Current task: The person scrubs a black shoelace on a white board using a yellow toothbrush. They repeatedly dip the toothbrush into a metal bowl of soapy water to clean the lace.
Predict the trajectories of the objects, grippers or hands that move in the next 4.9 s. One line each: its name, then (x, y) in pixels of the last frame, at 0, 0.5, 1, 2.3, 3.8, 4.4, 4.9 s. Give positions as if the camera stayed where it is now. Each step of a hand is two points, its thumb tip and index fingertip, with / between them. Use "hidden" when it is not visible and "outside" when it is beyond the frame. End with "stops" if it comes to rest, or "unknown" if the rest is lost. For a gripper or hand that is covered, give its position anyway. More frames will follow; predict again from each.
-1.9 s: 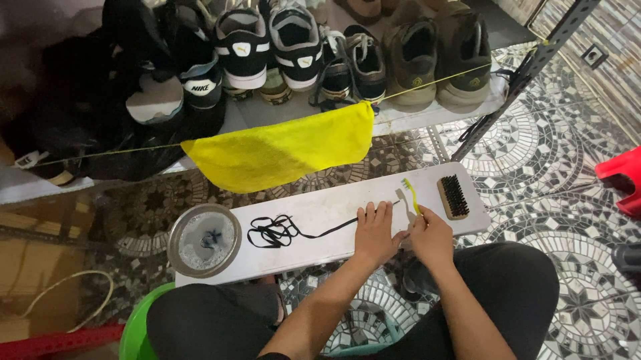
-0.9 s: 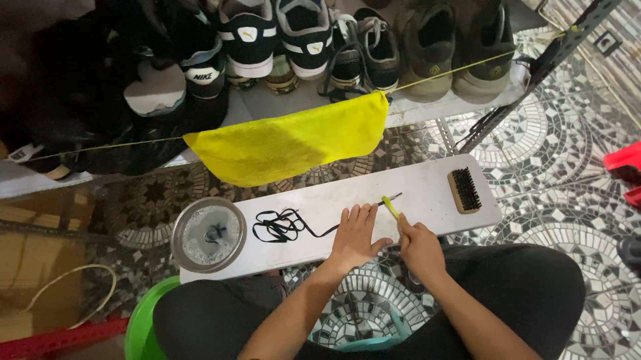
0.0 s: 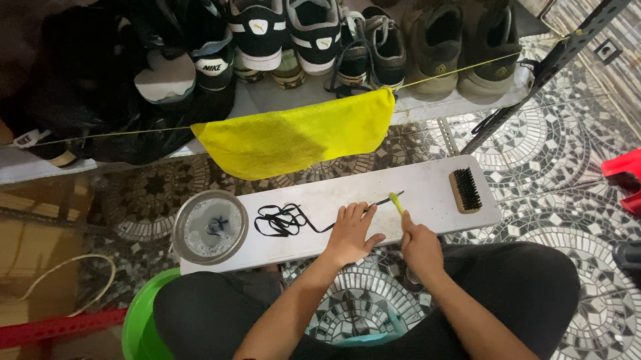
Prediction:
yellow toothbrush: (398, 204) (389, 206) (384, 214) (384, 216) (381, 214) (397, 205) (394, 204)

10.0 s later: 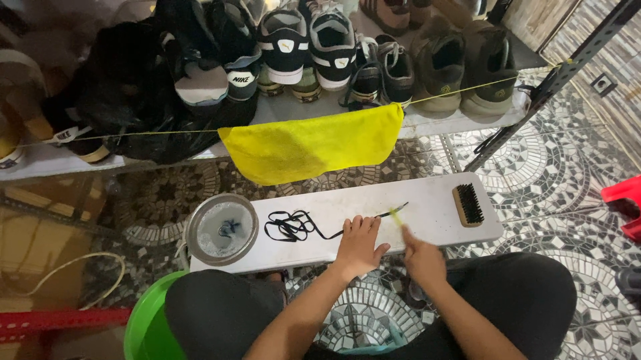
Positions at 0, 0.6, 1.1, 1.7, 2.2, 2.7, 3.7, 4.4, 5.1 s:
left hand: (391, 242)/(379, 220) (391, 241)/(379, 219) (388, 237)/(379, 221) (408, 207)/(402, 206) (411, 205)/(403, 204) (409, 205)/(406, 205) (409, 206)/(409, 205) (387, 250)/(371, 222) (379, 264)/(369, 222)

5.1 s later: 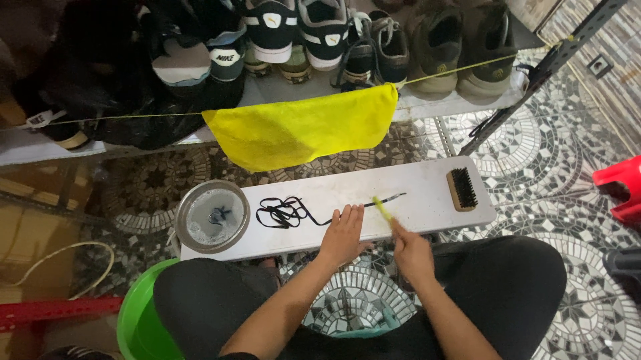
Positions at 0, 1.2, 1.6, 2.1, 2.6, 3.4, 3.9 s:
yellow toothbrush: (384, 210) (315, 211) (223, 231) (220, 228) (383, 197) (373, 211) (375, 211)
left hand: (372, 248)/(361, 206) (344, 230)/(342, 216) (358, 221)/(359, 208) (350, 221)/(353, 210) (360, 228)/(363, 208) (360, 239)/(363, 204) (360, 238)/(364, 204)
right hand: (402, 238)/(397, 220) (334, 233)/(330, 220) (253, 232)/(240, 227) (248, 227)/(243, 228) (387, 221)/(387, 208) (391, 242)/(385, 220) (392, 239)/(387, 218)

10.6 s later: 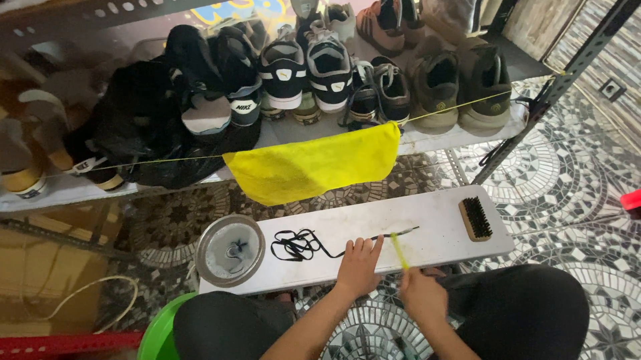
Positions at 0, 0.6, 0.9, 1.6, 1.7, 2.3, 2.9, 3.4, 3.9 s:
yellow toothbrush: (400, 251) (410, 249) (413, 244) (405, 246) (407, 245) (402, 241) (396, 244) (405, 242) (407, 240)
right hand: (409, 272)/(414, 282) (410, 272)/(416, 282) (414, 268)/(417, 278) (409, 273)/(413, 262) (410, 272)/(413, 255) (409, 276)/(406, 249) stops

